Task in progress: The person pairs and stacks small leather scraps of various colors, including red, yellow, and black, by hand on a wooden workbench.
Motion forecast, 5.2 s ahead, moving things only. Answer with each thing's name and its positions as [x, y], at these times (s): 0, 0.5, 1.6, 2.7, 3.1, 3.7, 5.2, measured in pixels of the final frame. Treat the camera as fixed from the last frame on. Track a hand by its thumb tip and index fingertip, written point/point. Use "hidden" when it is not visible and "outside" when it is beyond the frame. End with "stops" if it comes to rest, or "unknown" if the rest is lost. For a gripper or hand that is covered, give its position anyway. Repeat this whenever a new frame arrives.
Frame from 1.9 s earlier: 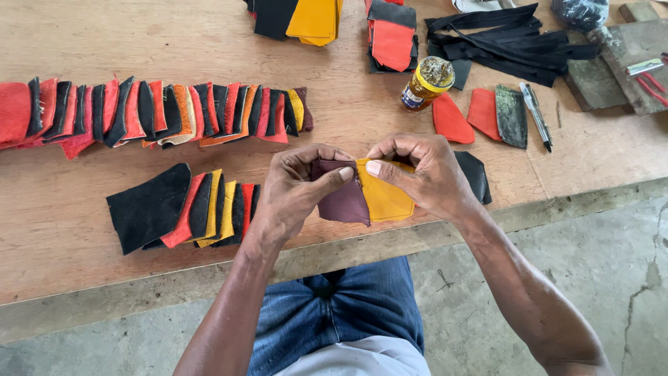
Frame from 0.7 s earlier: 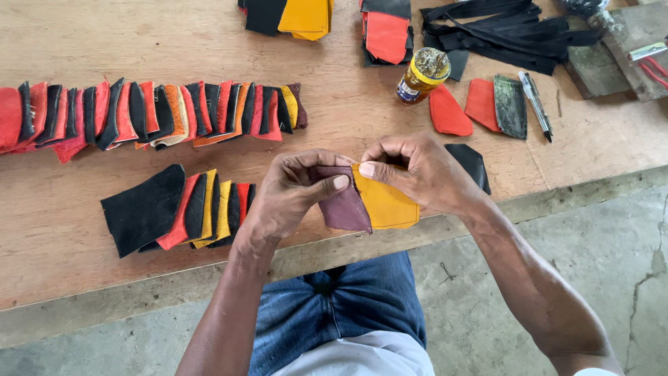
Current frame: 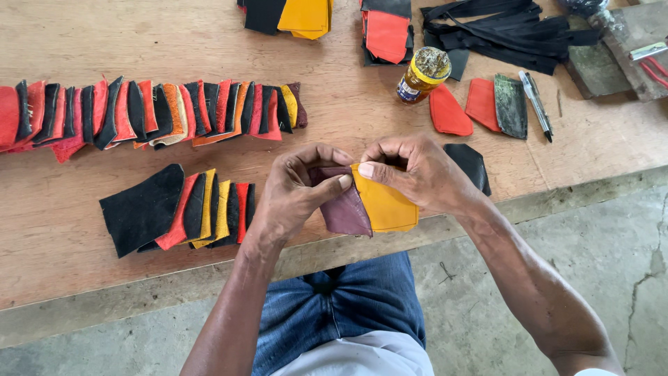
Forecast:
left hand: [348, 182]/[347, 162] [347, 184]/[337, 150] [354, 196]/[350, 157] [357, 202]/[350, 159] [358, 199]/[345, 161] [349, 200]/[343, 169] [343, 188]/[344, 159]
right hand: [362, 172]/[365, 176] [366, 169]/[365, 171] [374, 191]/[362, 175] [370, 198]/[360, 180] [369, 197]/[363, 179] [361, 204]/[365, 194] [364, 190]/[372, 193]

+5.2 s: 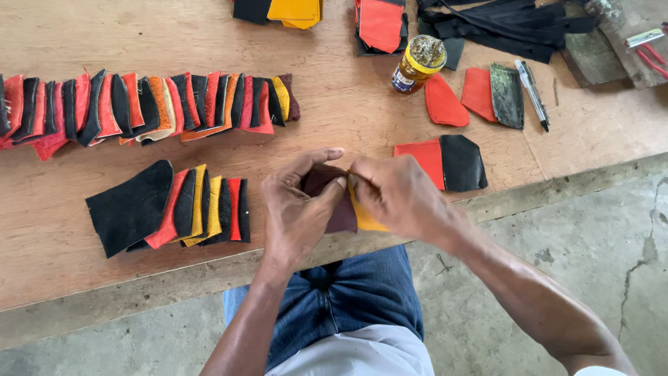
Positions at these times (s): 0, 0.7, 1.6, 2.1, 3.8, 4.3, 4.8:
joined maroon and yellow leather piece: [350, 204] [353, 206] [355, 185] [344, 185] [280, 4] stops
short fanned stack of leather scraps: [168, 208] [168, 208] [168, 208] [168, 208] [168, 208] [230, 200] [236, 202]
rectangular red leather piece: [235, 208] [235, 208] [235, 208] [235, 208] [235, 208] [235, 208] [288, 208]
matte black notched leather piece: [245, 209] [245, 209] [245, 209] [245, 209] [245, 209] [245, 209] [295, 217]
left hand: [338, 183]/[338, 154] [356, 200]/[344, 147] [355, 212]/[348, 170] [355, 190]/[344, 157] [209, 206]/[171, 164] [279, 224]/[270, 168] [280, 227]/[270, 175]
right hand: [360, 185]/[368, 188] [349, 168]/[354, 163] [359, 184]/[361, 147] [356, 166]/[355, 149] [288, 10]/outside [286, 197]/[281, 174] [288, 186]/[286, 178]

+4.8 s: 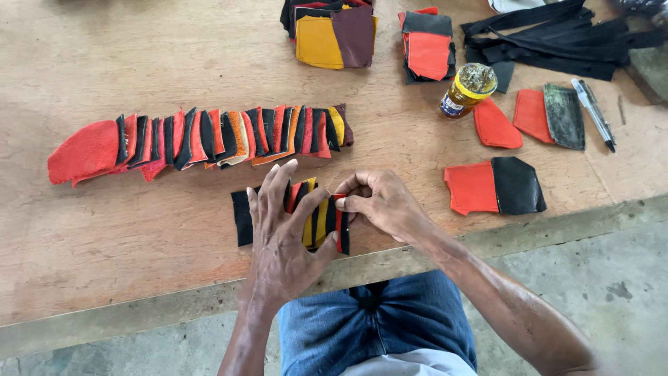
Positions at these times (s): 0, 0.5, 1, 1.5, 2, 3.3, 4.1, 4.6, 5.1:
short fanned stack of leather scraps: [294, 216] [291, 215] [275, 213] [259, 209] stops
rectangular red leather piece: [339, 221] [332, 220] [331, 208] [397, 133] [350, 202] [373, 220] [361, 241] [359, 241] [354, 241]
matte black notched leather piece: [345, 230] [338, 234] [376, 194] [422, 144] [372, 218] [450, 214] [414, 218] [407, 219] [409, 222]
left hand: [333, 238]/[324, 192] [329, 223]/[316, 200] [319, 215]/[309, 184] [313, 205]/[297, 178] [327, 216]/[330, 175] [383, 216]/[372, 197] [368, 223]/[372, 202] [362, 219]/[366, 202] [355, 221]/[366, 205]
right hand: [338, 202]/[336, 194] [335, 211]/[328, 199] [336, 210]/[332, 200] [412, 187]/[412, 178] [387, 226]/[358, 199] [445, 213]/[437, 187] [402, 211]/[400, 189] [394, 212]/[395, 191] [402, 204]/[390, 194]

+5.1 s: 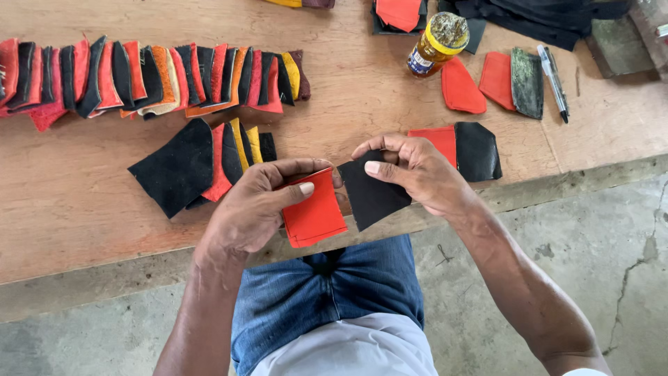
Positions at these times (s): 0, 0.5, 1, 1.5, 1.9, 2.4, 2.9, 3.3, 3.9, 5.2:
rectangular red leather piece: [312, 209] [311, 206] [310, 205] [307, 204] [311, 201] [327, 189] [321, 173] stops
matte black notched leather piece: [374, 190] [366, 192] [363, 189] [363, 188] [368, 186] [376, 181] [373, 161] stops
left hand: [314, 186]/[328, 168] [312, 184]/[326, 167] [309, 181]/[325, 164] [281, 145]/[319, 160] [280, 136]/[323, 157] [345, 167]/[344, 153] [327, 150]/[324, 131] [290, 169]/[278, 143] [292, 164]/[285, 143] [439, 214]/[450, 170]
right hand: [367, 169]/[355, 157] [376, 148]/[352, 158] [416, 114]/[355, 142] [433, 100]/[356, 134] [439, 96]/[362, 131] [425, 153]/[380, 153] [506, 160]/[503, 149] [512, 130]/[515, 125] [508, 127]/[513, 125] [469, 141]/[474, 126]

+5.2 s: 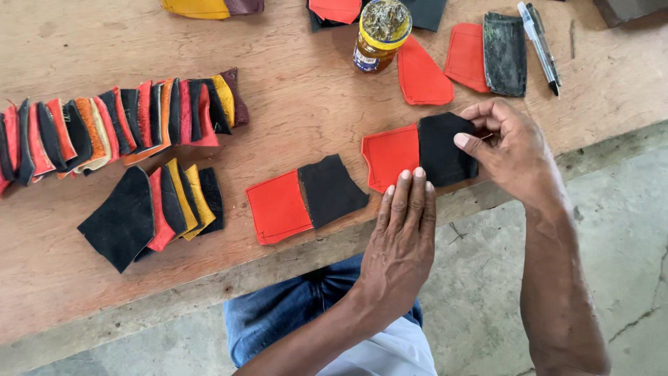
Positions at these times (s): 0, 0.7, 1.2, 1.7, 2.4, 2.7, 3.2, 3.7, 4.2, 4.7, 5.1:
left hand: [420, 232]/[427, 182] [331, 275]/[338, 260] [307, 261]/[310, 247] [397, 274]/[413, 228] [401, 233]/[409, 180] [400, 230]/[404, 179] [342, 246]/[341, 217] [234, 226]/[228, 200] [227, 245]/[219, 219] [227, 245]/[224, 224] [232, 243]/[225, 220]
right hand: [455, 139]/[461, 118] [479, 127]/[472, 114] [481, 138]/[489, 115] [468, 135]/[478, 114] [470, 136]/[479, 114] [473, 133]/[482, 112] [473, 130]/[481, 110] [397, 187]/[398, 168] [386, 219]/[393, 188] [392, 216]/[400, 195] [387, 222]/[397, 196]

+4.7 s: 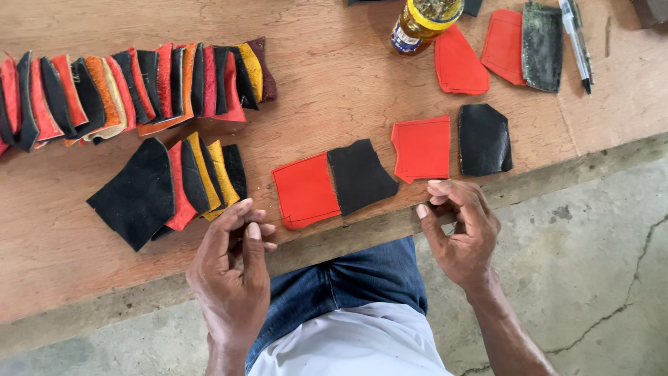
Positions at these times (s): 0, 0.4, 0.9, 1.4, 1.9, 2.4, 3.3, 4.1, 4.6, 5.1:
notched red leather piece: [422, 148] [422, 148] [422, 148] [422, 148] [428, 147] [430, 127] [411, 117] stops
glossy black angular leather piece: [484, 139] [484, 139] [484, 139] [484, 139] [484, 139] [484, 139] [489, 143] [468, 147] [469, 151] [505, 138]
left hand: [253, 226]/[250, 202] [259, 224]/[252, 198] [303, 210]/[275, 166] [287, 183]/[277, 152] [268, 194]/[254, 159] [311, 228]/[282, 158] [313, 219]/[284, 144] [313, 218]/[274, 143] [313, 215]/[272, 143] [316, 218]/[284, 148]
right hand: [422, 205]/[435, 185] [419, 211]/[433, 185] [367, 244]/[371, 205] [434, 204]/[433, 180] [442, 166]/[439, 107] [451, 89]/[444, 82] [497, 138]/[506, 108] [496, 130]/[487, 112] [500, 131]/[489, 112] [530, 118]/[520, 100]

